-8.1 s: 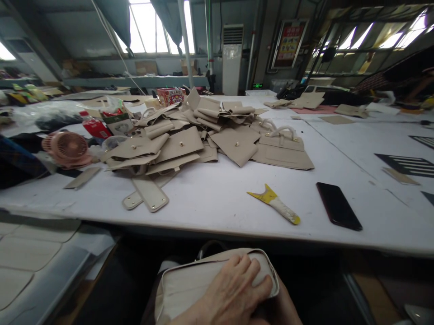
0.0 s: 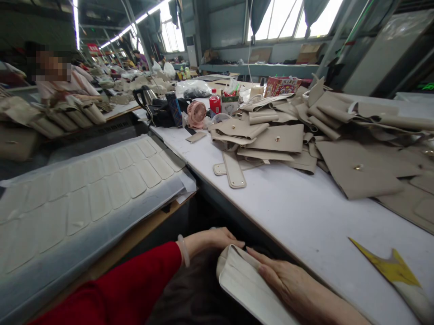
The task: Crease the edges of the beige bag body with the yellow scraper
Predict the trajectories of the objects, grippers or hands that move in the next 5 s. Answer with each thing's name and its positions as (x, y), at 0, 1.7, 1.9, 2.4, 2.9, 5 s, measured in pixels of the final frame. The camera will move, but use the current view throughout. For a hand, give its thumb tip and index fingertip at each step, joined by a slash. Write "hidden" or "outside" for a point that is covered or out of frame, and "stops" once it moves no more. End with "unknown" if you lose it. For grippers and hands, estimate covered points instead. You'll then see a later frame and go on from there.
beige bag body: (252, 291) (271, 301) (272, 298) (272, 301) (269, 302) (279, 316)
left hand: (249, 242)/(243, 250) outside outside outside outside unknown

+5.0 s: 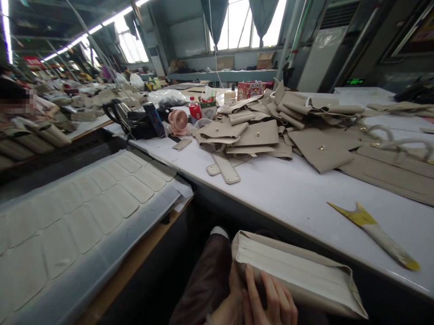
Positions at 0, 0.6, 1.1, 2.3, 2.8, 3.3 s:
beige bag body: (293, 274) (289, 268) (276, 268) (291, 267) (290, 263) (292, 268)
yellow scraper: (373, 230) (373, 230) (368, 224) hidden outside outside
right hand: (252, 294)/(251, 270) (252, 288)/(246, 270) (373, 229)/(376, 222) unknown

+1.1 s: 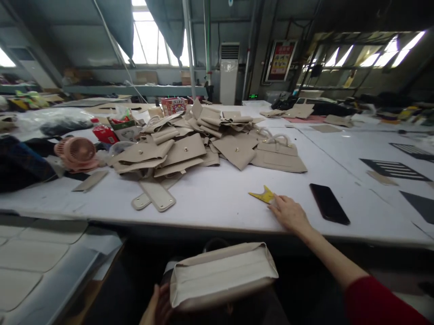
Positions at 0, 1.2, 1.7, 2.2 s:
beige bag body: (222, 277) (229, 271) (226, 268) (229, 271)
yellow scraper: (271, 200) hidden (306, 300) (284, 301)
left hand: (160, 278)/(174, 276) (289, 237)/(281, 274) (286, 264)/(281, 273) (270, 273)/(287, 273)

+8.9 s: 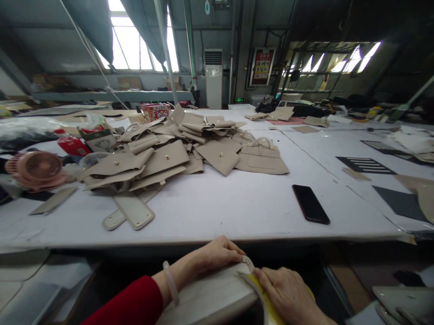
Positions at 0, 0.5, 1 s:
beige bag body: (210, 300) (226, 293) (242, 287)
yellow scraper: (270, 302) (247, 246) (273, 263)
left hand: (246, 260)/(249, 264) (246, 245)/(253, 264) (262, 275)/(259, 277)
right hand: (259, 269)/(267, 293) (247, 243)/(251, 258) (272, 247)/(264, 270)

